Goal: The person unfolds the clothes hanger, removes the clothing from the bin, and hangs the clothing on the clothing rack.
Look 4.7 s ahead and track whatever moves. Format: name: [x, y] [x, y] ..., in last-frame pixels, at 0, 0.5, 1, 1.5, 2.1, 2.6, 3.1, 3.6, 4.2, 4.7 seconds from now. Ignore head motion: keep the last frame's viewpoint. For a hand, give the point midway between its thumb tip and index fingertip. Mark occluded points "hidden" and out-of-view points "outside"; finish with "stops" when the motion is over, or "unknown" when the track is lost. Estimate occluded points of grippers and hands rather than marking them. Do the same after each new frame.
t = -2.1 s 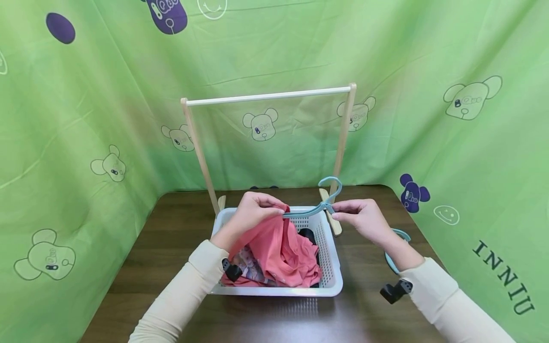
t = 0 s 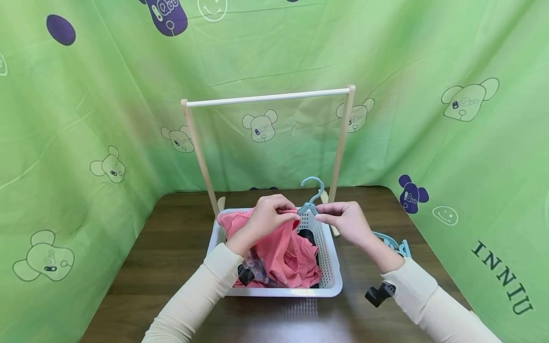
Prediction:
pink printed T-shirt: [276, 250] [277, 250] [276, 250] [276, 248] [274, 249] [273, 247] [272, 243] [268, 238] stops
light blue folding hanger: [308, 207] [312, 206] [310, 206] [307, 206] [306, 205] [301, 199] [291, 186] [281, 172] [280, 171] [272, 173]
left hand: [313, 214] [311, 213] [314, 209] [315, 209] [314, 210] [309, 205] [301, 193] [293, 180] [292, 179] [284, 181]
right hand: [331, 212] [333, 212] [330, 211] [328, 212] [326, 213] [327, 203] [331, 204] [324, 216] [315, 235] [321, 236]

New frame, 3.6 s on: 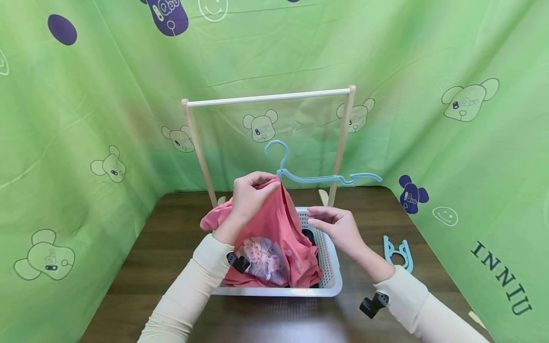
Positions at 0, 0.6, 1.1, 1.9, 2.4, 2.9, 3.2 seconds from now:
light blue folding hanger: [281, 172] [280, 171] [272, 173] [264, 175] [263, 178] [260, 183] [260, 185]
left hand: [293, 180] [292, 179] [284, 182] [275, 183] [275, 187] [271, 191] [270, 193]
right hand: [323, 216] [315, 235] [321, 236] [337, 226] [344, 220] [356, 208] [365, 204]

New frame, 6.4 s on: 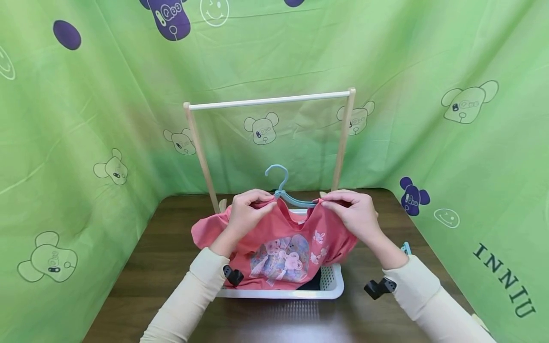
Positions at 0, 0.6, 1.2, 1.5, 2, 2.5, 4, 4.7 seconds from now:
pink printed T-shirt: [280, 244] [285, 245] [284, 244] [283, 245] [286, 244] [289, 244] [294, 239] [296, 239]
light blue folding hanger: [280, 193] [288, 196] [288, 197] [290, 197] [300, 192] [306, 191] [331, 184] [328, 184]
left hand: [288, 202] [296, 203] [297, 204] [296, 205] [280, 202] [267, 201] [244, 195] [257, 192]
right hand: [338, 200] [318, 202] [315, 206] [317, 205] [326, 201] [331, 201] [354, 196] [353, 196]

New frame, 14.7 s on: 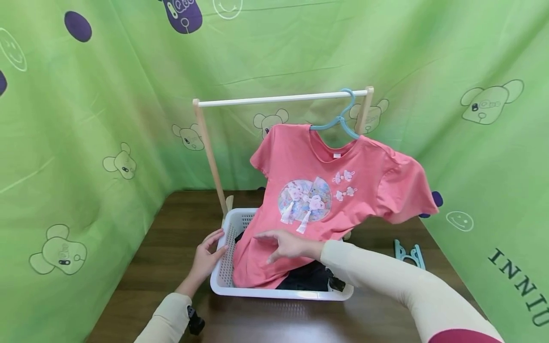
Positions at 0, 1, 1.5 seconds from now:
right hand: [274, 250] [282, 252] [287, 237]

